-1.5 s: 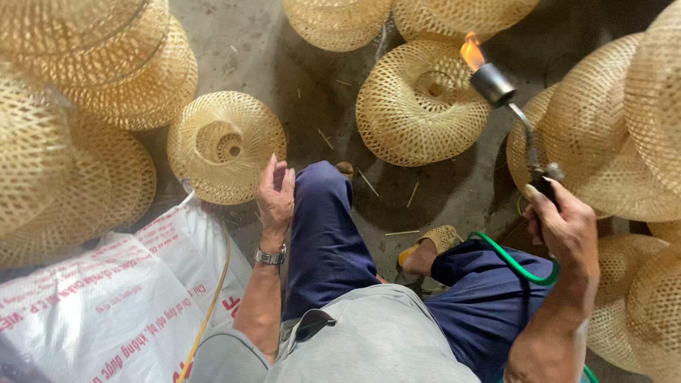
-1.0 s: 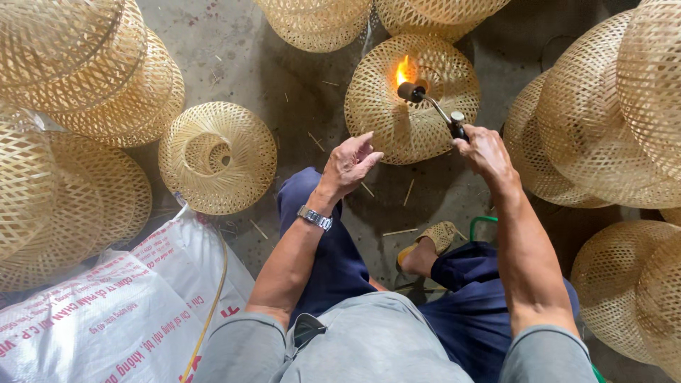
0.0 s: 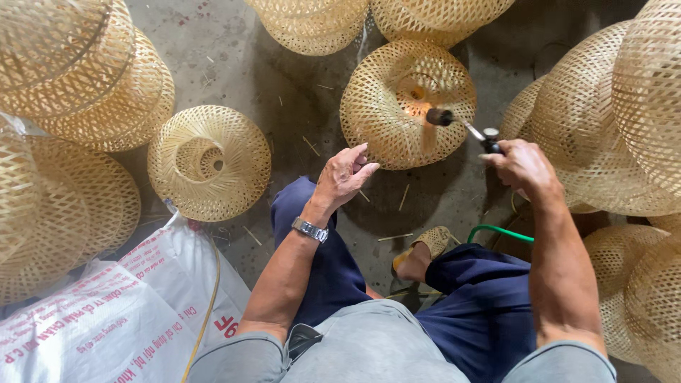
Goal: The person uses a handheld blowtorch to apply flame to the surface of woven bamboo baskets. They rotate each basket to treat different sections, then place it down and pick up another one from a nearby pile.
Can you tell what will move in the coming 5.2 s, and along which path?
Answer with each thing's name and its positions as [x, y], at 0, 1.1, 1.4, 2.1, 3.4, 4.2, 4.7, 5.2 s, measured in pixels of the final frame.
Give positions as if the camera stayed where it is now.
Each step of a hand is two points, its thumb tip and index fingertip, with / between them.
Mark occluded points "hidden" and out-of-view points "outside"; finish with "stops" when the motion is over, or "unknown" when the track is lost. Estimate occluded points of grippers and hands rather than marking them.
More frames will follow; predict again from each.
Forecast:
gas blowtorch with green hose: [472, 130] [408, 122] [470, 147] [521, 128] [598, 119] [500, 215] [499, 219] [478, 215]
round woven bamboo basket: [408, 104] [408, 104] [408, 104] [408, 104] [419, 83] [361, 66] [334, 44] [332, 59]
left hand: [375, 168]/[365, 146] [374, 172]/[363, 149] [373, 174]/[364, 151] [388, 161]/[386, 144] [437, 152]/[407, 82] [373, 87]/[319, 81] [346, 73]/[280, 69] [327, 71]/[293, 73]
right hand: [485, 156]/[496, 159] [423, 144]/[434, 145] [479, 172]/[490, 174] [522, 161]/[531, 162] [570, 170]/[576, 161] [516, 287]/[519, 264] [495, 284]/[494, 263] [482, 277]/[482, 260]

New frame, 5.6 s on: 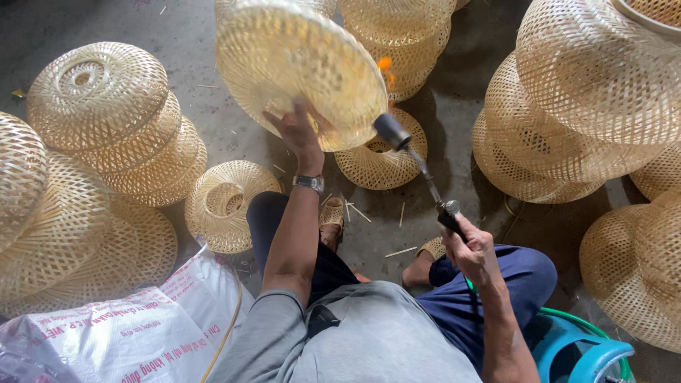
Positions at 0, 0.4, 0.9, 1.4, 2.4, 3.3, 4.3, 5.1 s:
gas blowtorch with green hose: [426, 174] [418, 189] [419, 184] [420, 180] [426, 173] [445, 158] [477, 131] [498, 89]
round woven bamboo basket: [301, 77] [307, 87] [296, 78] [296, 83] [281, 77] [288, 70] [319, 72] [345, 91]
left hand: [299, 100]/[268, 113] [295, 95]/[290, 109] [283, 97]/[270, 99] [287, 100]/[263, 109] [296, 109]/[257, 106] [336, 125]/[271, 95] [343, 148]/[339, 99] [347, 138]/[373, 124]
right hand: [444, 229]/[440, 216] [436, 232]/[436, 217] [442, 232]/[436, 223] [440, 230]/[435, 219] [439, 224]/[434, 220] [455, 212]/[452, 216] [491, 186]/[486, 181] [522, 139]/[516, 133]

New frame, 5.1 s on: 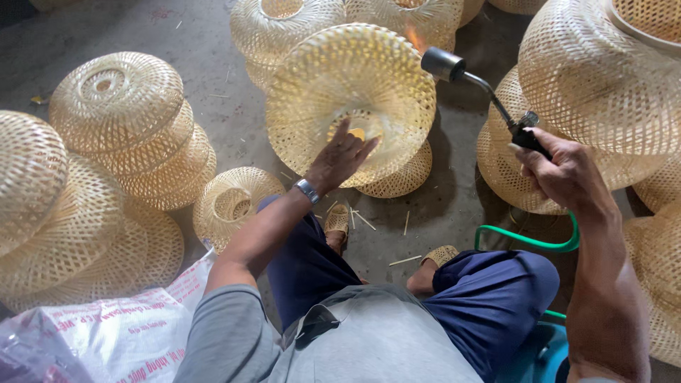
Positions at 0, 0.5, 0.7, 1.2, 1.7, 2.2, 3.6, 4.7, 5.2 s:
gas blowtorch with green hose: [496, 103] [423, 107] [452, 126] [528, 121] [523, 100] [524, 86] [479, 135] [462, 140] [439, 77]
round woven bamboo basket: [350, 105] [356, 113] [348, 108] [359, 125] [343, 128] [332, 130] [287, 117] [283, 108] [314, 116]
left hand: [351, 149]/[376, 136] [364, 152]/[386, 140] [357, 147]/[379, 134] [351, 166]/[340, 108] [298, 121]/[316, 98] [282, 121]/[292, 99] [267, 133]/[278, 115] [265, 123]/[278, 104] [281, 122]/[299, 107]
right hand: [520, 150]/[513, 146] [467, 149]/[466, 127] [497, 167]/[493, 143] [569, 175]/[560, 174] [568, 145]/[555, 142] [573, 134]/[559, 130] [540, 173]/[532, 150] [512, 179]/[499, 161] [495, 118]/[482, 110]

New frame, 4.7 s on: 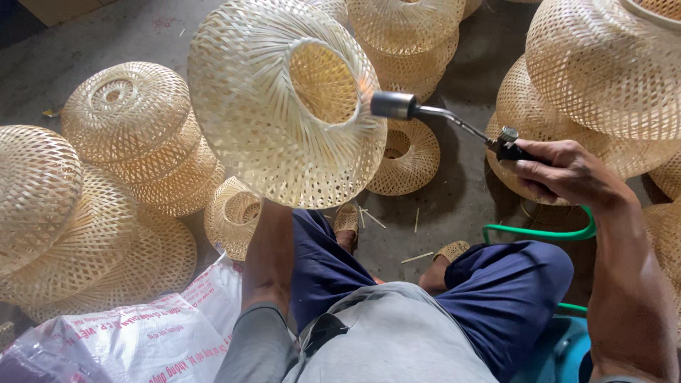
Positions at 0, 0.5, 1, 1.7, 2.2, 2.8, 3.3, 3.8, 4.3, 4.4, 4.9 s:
gas blowtorch with green hose: [468, 128] [443, 65] [447, 92] [439, 118] [433, 114] [425, 135] [424, 127] [448, 120] [470, 137] [466, 148] [446, 161]
round woven bamboo basket: [287, 103] [319, 110] [323, 117] [318, 118] [317, 118] [307, 116] [306, 117] [301, 108] stops
left hand: [270, 118]/[282, 100] [286, 118]/[303, 102] [290, 134]/[307, 121] [289, 141]/[306, 128] [281, 135]/[298, 122] [271, 132]/[285, 118] [274, 130]/[283, 113] [284, 122]/[274, 104] [274, 125]/[278, 106] [271, 128]/[280, 110] [273, 138]/[291, 124]
right hand: [519, 165]/[506, 148] [501, 103]/[488, 95] [503, 131]/[491, 125] [483, 169]/[475, 153] [470, 158]/[466, 146] [465, 180]/[462, 166] [477, 169]/[467, 154] [497, 164]/[488, 148] [522, 187]/[510, 181] [516, 199]/[506, 196] [495, 208]/[483, 185]

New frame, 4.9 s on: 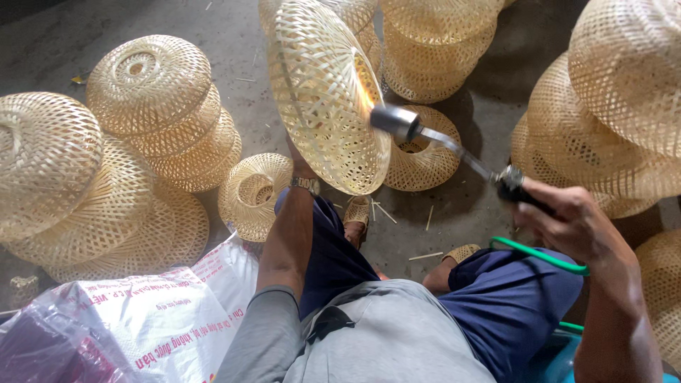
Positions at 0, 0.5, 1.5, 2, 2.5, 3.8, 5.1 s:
gas blowtorch with green hose: [470, 160] [468, 162] [486, 143] [507, 157] [506, 146] [513, 72] [535, 132]
round woven bamboo basket: [329, 96] [319, 93] [304, 91] [295, 93] [291, 95] [347, 113] [317, 83]
left hand: [293, 123]/[313, 110] [287, 127]/[307, 111] [283, 124]/[301, 108] [281, 120]/[300, 105] [284, 120]/[301, 105] [301, 108]/[319, 95] [298, 108]/[313, 95]
right hand: [518, 212]/[508, 187] [518, 214]/[511, 187] [534, 204]/[524, 182] [553, 205]/[539, 196] [548, 202]/[533, 196] [571, 126]/[551, 113] [573, 171]/[557, 164]

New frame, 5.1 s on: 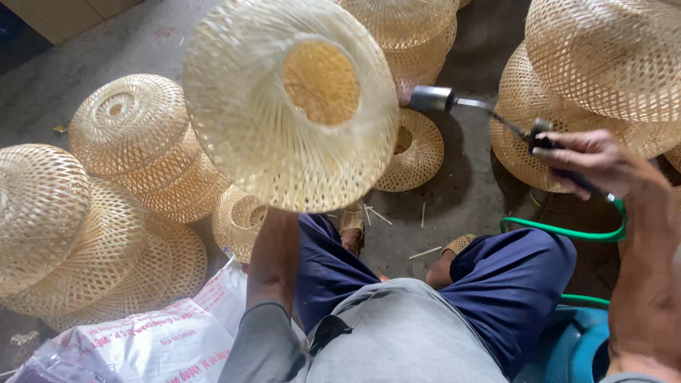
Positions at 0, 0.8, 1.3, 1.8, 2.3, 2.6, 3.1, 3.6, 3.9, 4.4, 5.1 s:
gas blowtorch with green hose: [505, 121] [463, 133] [462, 161] [468, 85] [471, 65] [487, 113] [451, 135] [484, 99] [409, 129] [376, 129] [319, 110]
round woven bamboo basket: [291, 103] [297, 108] [305, 114] [327, 119] [335, 137] [300, 115] [306, 109] [285, 106] [247, 123] [227, 124] [242, 109]
left hand: [275, 130]/[288, 115] [280, 131]/[293, 116] [285, 136]/[298, 121] [290, 138]/[302, 124] [293, 141]/[305, 127] [279, 135]/[289, 120] [280, 131]/[280, 114] [254, 110]/[233, 98] [262, 119]/[211, 114] [270, 129]/[213, 117] [283, 141]/[266, 107]
right hand: [547, 155]/[532, 150] [496, 160]/[489, 167] [520, 185]/[505, 179] [525, 123]/[512, 128] [523, 99]/[510, 99] [532, 143]/[521, 142] [514, 164]/[498, 157] [516, 149]/[507, 145] [457, 165]/[450, 145] [414, 163]/[408, 148] [372, 144]/[367, 125]

